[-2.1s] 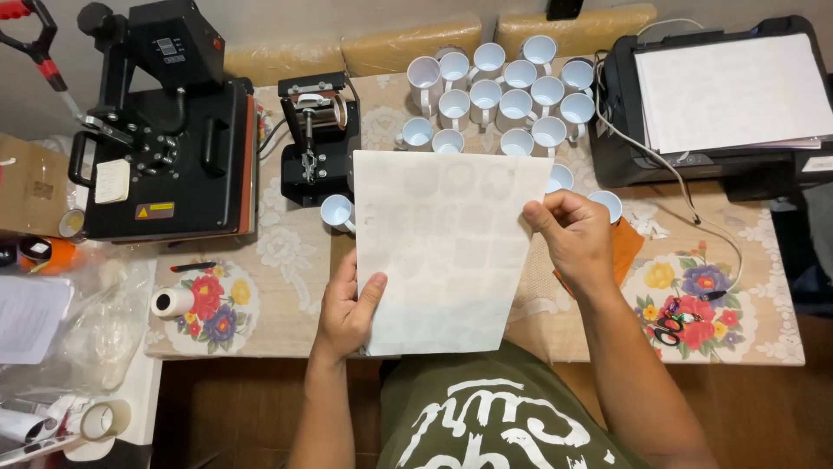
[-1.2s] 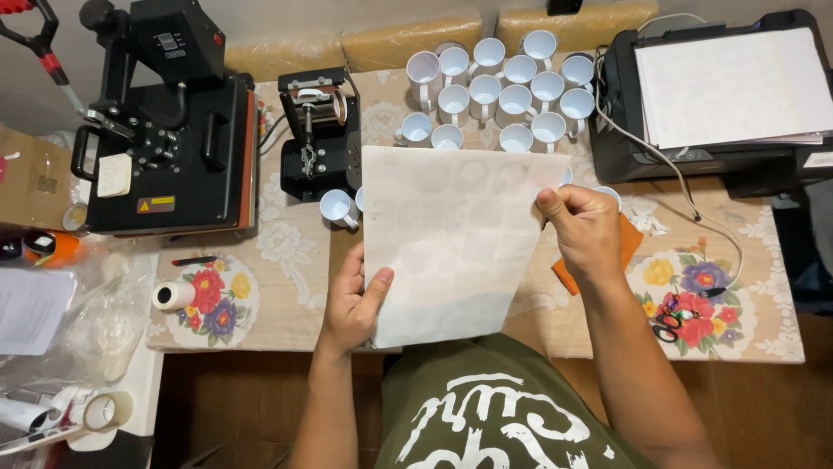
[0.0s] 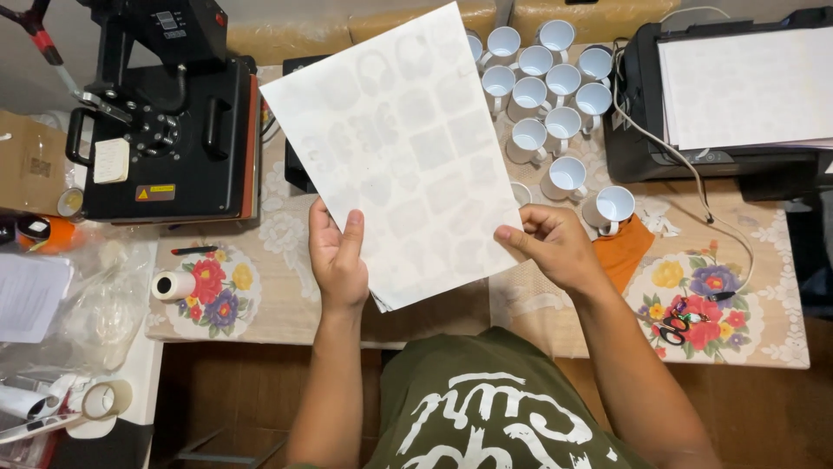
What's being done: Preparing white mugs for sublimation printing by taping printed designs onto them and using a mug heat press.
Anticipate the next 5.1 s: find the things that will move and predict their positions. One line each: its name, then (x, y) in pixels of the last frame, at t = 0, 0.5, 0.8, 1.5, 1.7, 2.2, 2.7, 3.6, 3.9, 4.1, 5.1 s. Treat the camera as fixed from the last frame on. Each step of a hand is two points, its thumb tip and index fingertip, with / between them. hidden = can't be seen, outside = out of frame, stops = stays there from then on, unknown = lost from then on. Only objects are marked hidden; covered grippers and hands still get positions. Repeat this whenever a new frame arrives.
stack of printed transfer sheets: (405, 159) (413, 169) (392, 155) (387, 284) (402, 298) (415, 273) stops
left hand: (351, 210)/(341, 186) (379, 197)/(365, 168) (375, 215)/(343, 176) (359, 302)/(345, 297) (382, 313)/(373, 333) (404, 316)/(403, 320) (413, 315)/(413, 321) (424, 314)/(422, 316) (426, 304)/(425, 304) (429, 303)/(427, 303) (467, 249)/(472, 240)
right hand: (503, 231)/(506, 233) (526, 194)/(526, 191) (501, 229)/(508, 210) (470, 286)/(469, 270) (477, 293)/(479, 281) (512, 288)/(515, 280) (523, 223)/(519, 220) (498, 229)/(509, 222) (501, 219)/(508, 214) (513, 206)/(515, 203) (474, 228)/(478, 235)

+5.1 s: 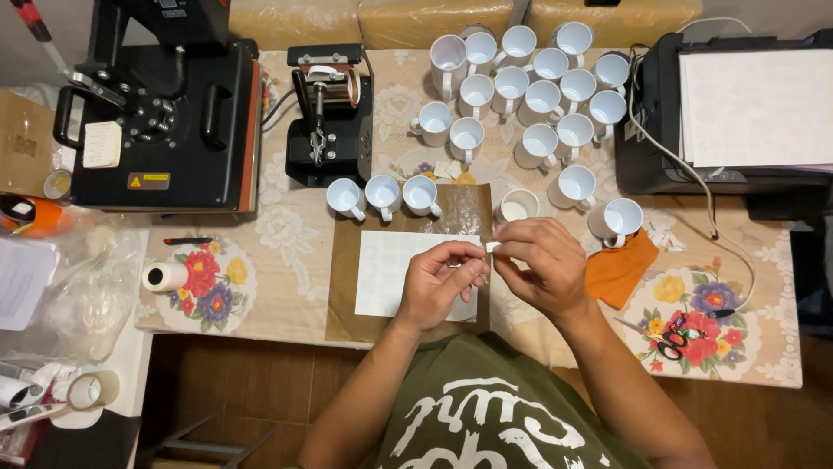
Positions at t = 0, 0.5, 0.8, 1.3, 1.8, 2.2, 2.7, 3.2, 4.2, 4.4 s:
small white tape strip: (492, 246) (491, 260) (497, 266) (497, 268) (492, 255) (470, 266) (626, 239) (626, 235) (463, 275) (461, 274)
left hand: (479, 264)/(484, 253) (484, 264)/(487, 264) (492, 269)/(492, 269) (499, 271)/(495, 274) (481, 261)/(477, 262) (454, 270)/(452, 271) (483, 264)/(487, 263) (402, 294)/(397, 288) (378, 274)/(352, 275) (389, 278)/(379, 272)
right hand: (489, 245)/(494, 252) (501, 254)/(497, 268) (509, 257)/(504, 275) (501, 272)/(499, 267) (566, 259)/(528, 249) (501, 290)/(481, 271) (644, 245)/(641, 240) (643, 235)/(638, 238) (469, 267)/(471, 281) (476, 266)/(486, 274)

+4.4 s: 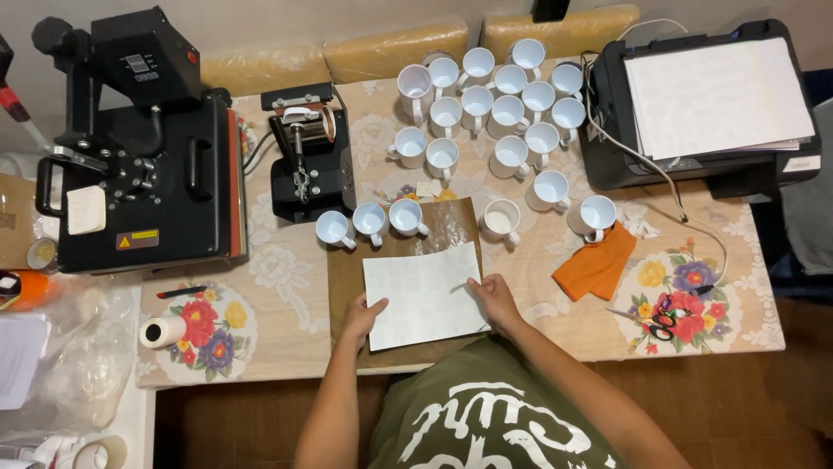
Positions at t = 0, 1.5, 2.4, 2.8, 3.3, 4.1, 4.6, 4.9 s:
stack of printed transfer sheets: (424, 296) (431, 220) (447, 220) (451, 218) (452, 216) (451, 217) (454, 217) (458, 215)
small white tape strip: (458, 287) (547, 234) (562, 242) (563, 242) (566, 247) (570, 241) (572, 239) (579, 236)
left hand: (390, 300)/(379, 295) (338, 235)/(334, 220) (351, 234)/(353, 228) (359, 236)/(361, 230) (357, 233)/(360, 228) (356, 237)/(357, 227) (359, 242)/(359, 231) (362, 242)/(361, 230)
right hand: (472, 277)/(482, 283) (558, 233)/(559, 212) (575, 242)/(563, 215) (580, 241)/(559, 226) (581, 246)/(562, 233) (588, 243)/(570, 228) (593, 243)/(572, 226) (567, 247)/(579, 208)

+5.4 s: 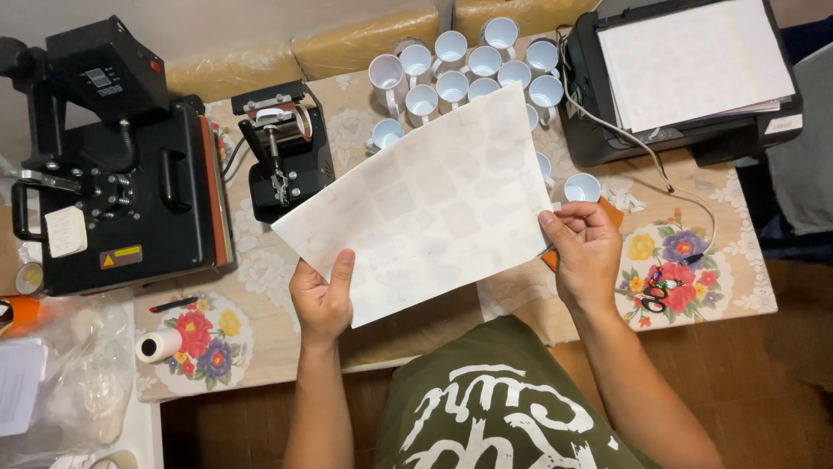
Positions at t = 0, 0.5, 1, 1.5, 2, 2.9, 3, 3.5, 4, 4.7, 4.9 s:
stack of printed transfer sheets: (422, 211) (433, 212) (432, 215) (431, 218) (425, 225) (408, 226) (408, 225) (400, 217) (355, 254) (406, 286) (410, 283)
left hand: (344, 249)/(339, 233) (346, 248)/(343, 233) (346, 249)/(344, 235) (347, 248)/(345, 236) (341, 250)/(339, 238) (327, 244)/(325, 239) (328, 243)/(325, 241) (308, 246)/(304, 245) (288, 272)/(285, 266) (374, 295)/(354, 292) (370, 298)/(354, 294)
right hand: (549, 213)/(564, 210) (574, 214)/(575, 205) (568, 217)/(569, 203) (557, 216)/(569, 197) (542, 229)/(556, 201) (517, 236)/(521, 207) (516, 231)/(517, 205) (525, 219)/(537, 201) (518, 219)/(526, 213) (487, 229)/(489, 213) (487, 221)/(485, 211)

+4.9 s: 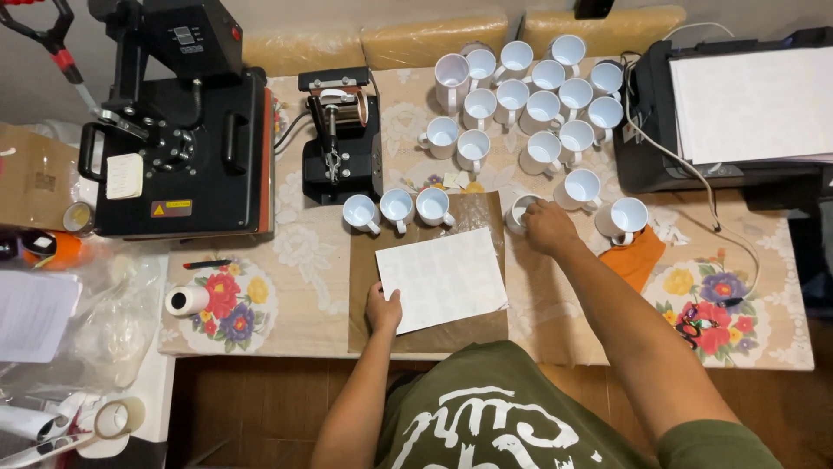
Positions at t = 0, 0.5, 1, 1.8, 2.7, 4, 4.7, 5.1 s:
small white tape strip: hidden hidden hidden hidden (540, 213) (517, 250) (525, 251) (531, 242)
left hand: (398, 290)/(382, 284) (392, 288)/(378, 284) (399, 290)/(382, 286) (424, 279)/(412, 269) (459, 276)/(454, 269) (510, 257)/(513, 258) (514, 256)/(515, 255) (513, 251)/(514, 250)
right hand: (526, 231)/(526, 221) (521, 230)/(525, 227) (528, 227)/(527, 229) (526, 237)/(526, 230) (536, 215)/(533, 209) (524, 246)/(514, 238) (547, 240)/(543, 237) (572, 267)/(534, 247)

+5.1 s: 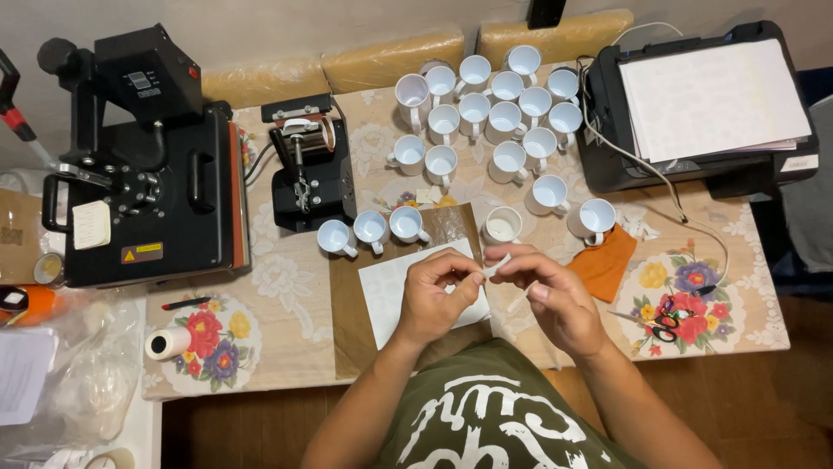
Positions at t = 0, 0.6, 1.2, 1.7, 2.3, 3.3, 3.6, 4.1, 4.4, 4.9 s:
stack of printed transfer sheets: (423, 290) (423, 290) (428, 289) (430, 290) (441, 286) (436, 208) (437, 207) (442, 208) (446, 207) (477, 220)
small white tape strip: (496, 266) (647, 232) (520, 266) (475, 294) (489, 270) (525, 212) (527, 212) (531, 211) (534, 210) (556, 206)
left hand: (480, 274)/(481, 273) (392, 293)/(377, 293) (399, 303)/(361, 305) (398, 302)/(371, 305) (410, 304)/(403, 293) (407, 269)/(383, 241) (410, 271)/(387, 245) (416, 272)/(394, 246) (420, 276)/(401, 252) (466, 295)/(450, 271)
right hand: (535, 289)/(499, 271) (661, 225)/(692, 243) (529, 263)/(529, 264) (484, 282)/(487, 286) (491, 271)/(485, 264) (532, 216)/(532, 204) (533, 216)/(533, 204) (536, 214)/(535, 203) (543, 215)/(538, 203) (561, 214)/(561, 204)

